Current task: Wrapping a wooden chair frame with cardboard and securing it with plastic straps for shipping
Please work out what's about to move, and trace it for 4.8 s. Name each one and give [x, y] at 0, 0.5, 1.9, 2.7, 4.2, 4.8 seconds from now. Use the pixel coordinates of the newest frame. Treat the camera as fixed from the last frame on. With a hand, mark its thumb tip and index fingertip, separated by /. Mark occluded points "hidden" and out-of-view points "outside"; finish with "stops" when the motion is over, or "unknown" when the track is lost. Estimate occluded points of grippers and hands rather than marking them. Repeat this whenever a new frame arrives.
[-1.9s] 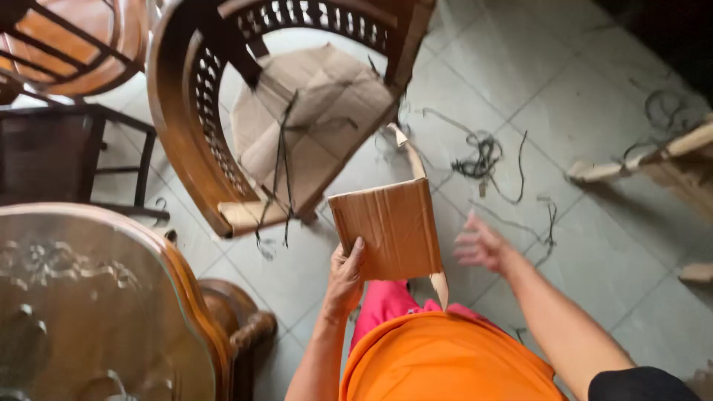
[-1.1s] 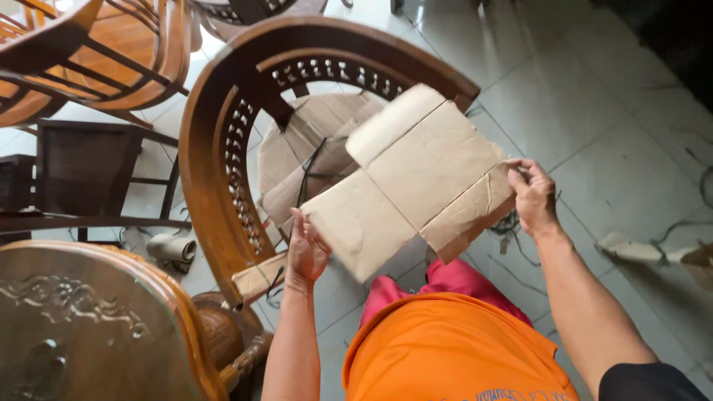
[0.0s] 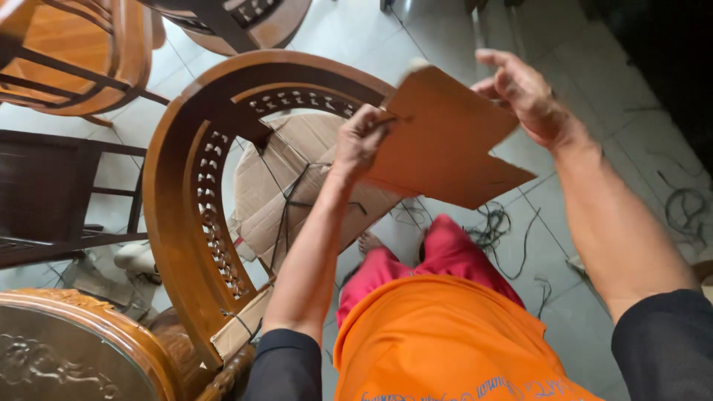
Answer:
folded brown cardboard sheet: [440, 139] [405, 139] [393, 118] [400, 121] [425, 108] [410, 99]
left hand: [396, 124]/[394, 123] [355, 97]/[348, 101] [341, 162]/[339, 164] [346, 156]/[341, 157] [425, 101]/[373, 98] [423, 98]/[372, 98]
right hand: [503, 78]/[478, 56] [485, 155]/[478, 155] [450, 109]/[455, 86] [465, 108]/[463, 111] [485, 125]/[489, 135] [428, 137]/[439, 97]

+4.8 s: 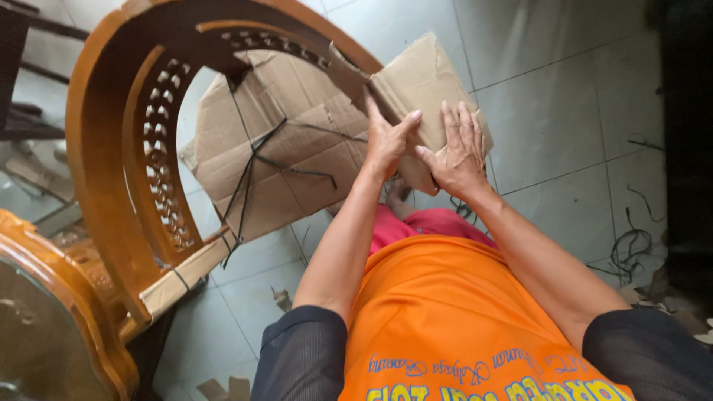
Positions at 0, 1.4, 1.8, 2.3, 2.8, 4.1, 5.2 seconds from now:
folded brown cardboard sheet: [410, 100] [396, 112] [400, 118] [399, 126] [394, 118] [391, 123] [401, 154]
left hand: [424, 109]/[367, 82] [355, 82]/[363, 100] [385, 125]/[388, 134] [388, 143]/[397, 146] [398, 141]/[385, 133] [309, 276]/[301, 261] [246, 347]/[246, 339]
right hand: [416, 151]/[444, 106] [405, 138]/[423, 114] [407, 138]/[424, 116] [405, 137]/[422, 118] [405, 138]/[422, 118] [386, 158]/[416, 117] [359, 305]/[363, 295]

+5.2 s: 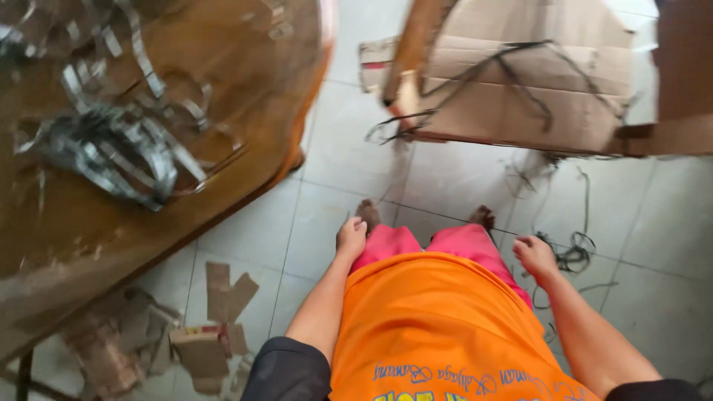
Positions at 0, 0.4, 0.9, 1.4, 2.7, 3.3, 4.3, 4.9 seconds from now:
folded brown cardboard sheet: [685, 84] [685, 84] [685, 84] [685, 84] [685, 84] [685, 84] [685, 84] [710, 101]
gray plastic strap: hidden hidden [181, 162] [244, 196] [569, 107] [688, 57] outside outside
left hand: [365, 222]/[361, 218] [268, 207]/[271, 211] [204, 185]/[201, 188] [305, 192]/[304, 189] [547, 110]/[548, 119] [623, 22]/[621, 33] [684, 36]/[679, 26] outside
right hand: [514, 243]/[515, 240] [396, 225]/[399, 220] [401, 219]/[403, 213] [288, 170]/[285, 179] [659, 132]/[681, 106] outside outside outside

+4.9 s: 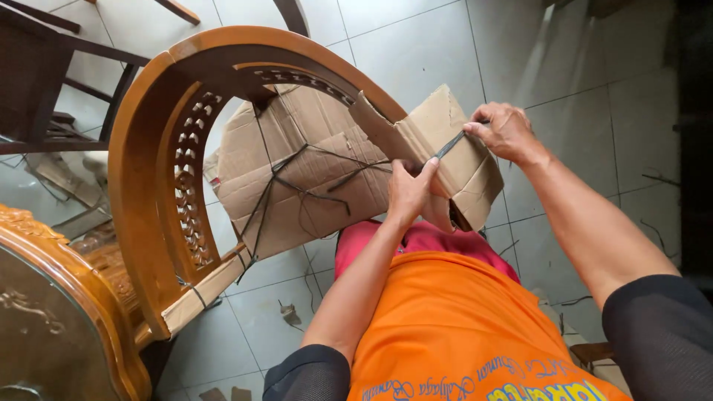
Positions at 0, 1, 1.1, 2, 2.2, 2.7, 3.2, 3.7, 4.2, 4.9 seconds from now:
folded brown cardboard sheet: [435, 150] [412, 146] [411, 144] [420, 150] [425, 158] [430, 158] [442, 132] [452, 108] [487, 118] [547, 127]
gray plastic strap: [448, 146] [433, 165] [435, 165] [432, 181] [433, 182] [434, 193] [436, 170] [452, 148] [460, 131] [451, 137]
left hand: [437, 161]/[413, 165] [402, 158]/[406, 158] [396, 153]/[399, 159] [427, 125]/[427, 136] [409, 135]/[408, 144] [414, 130]/[412, 135] [402, 160]/[401, 161] [454, 157]/[444, 143] [441, 142]/[438, 156] [452, 142]/[455, 141]
right hand: [465, 127]/[471, 125] [412, 160]/[431, 142] [413, 158]/[430, 143] [448, 130]/[430, 134] [436, 138]/[433, 138] [423, 151]/[418, 155] [440, 132]/[434, 141] [462, 124]/[454, 131] [475, 119]/[467, 123] [453, 138]/[457, 144]

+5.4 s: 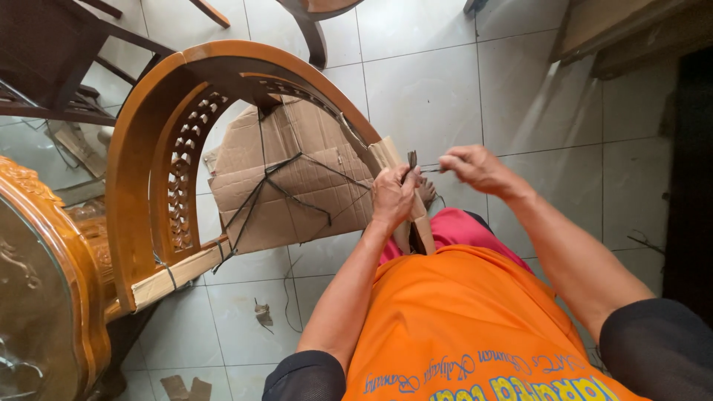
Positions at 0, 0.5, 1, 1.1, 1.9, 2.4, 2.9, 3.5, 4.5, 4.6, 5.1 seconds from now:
gray plastic strap: [421, 170] [410, 163] [411, 169] [411, 169] [414, 184] [411, 180] [400, 185] [405, 182] [402, 166] [404, 168] [397, 165]
left hand: [417, 167]/[419, 179] [414, 163]/[417, 171] [411, 163]/[416, 171] [407, 164]/[411, 171] [421, 198]/[407, 181] [413, 189]/[404, 194] [388, 201]/[378, 208] [382, 179]/[391, 187] [411, 171]/[409, 180] [410, 172]/[407, 180] [403, 169]/[397, 161]
right hand: [441, 159]/[442, 172] [419, 174]/[410, 149] [417, 177]/[420, 147] [415, 177]/[418, 155] [420, 182]/[416, 187] [417, 181]/[415, 185] [430, 162]/[434, 171] [442, 164]/[450, 176] [418, 169]/[405, 164] [416, 167]/[412, 174] [408, 178]/[406, 161]

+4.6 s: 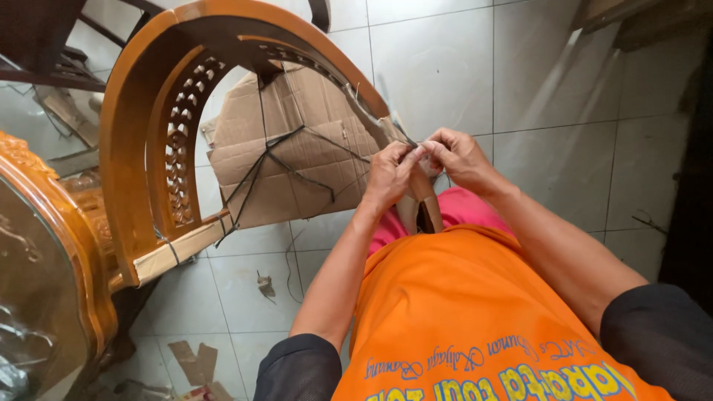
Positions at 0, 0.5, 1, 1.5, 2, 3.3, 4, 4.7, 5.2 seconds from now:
gray plastic strap: [413, 145] [405, 142] [408, 147] [412, 154] [413, 158] [414, 160] [403, 159] stops
left hand: [419, 149]/[416, 158] [412, 145]/[406, 137] [409, 160]/[391, 130] [406, 161]/[393, 131] [406, 159]/[410, 161] [399, 171]/[401, 171] [353, 203]/[354, 202] [240, 302]/[245, 299] [288, 308]/[296, 314]
right hand: [427, 144]/[422, 151] [418, 156]/[416, 138] [418, 146]/[416, 142] [416, 152]/[414, 152] [418, 154]/[417, 164] [425, 138]/[430, 147] [437, 137]/[433, 133] unknown

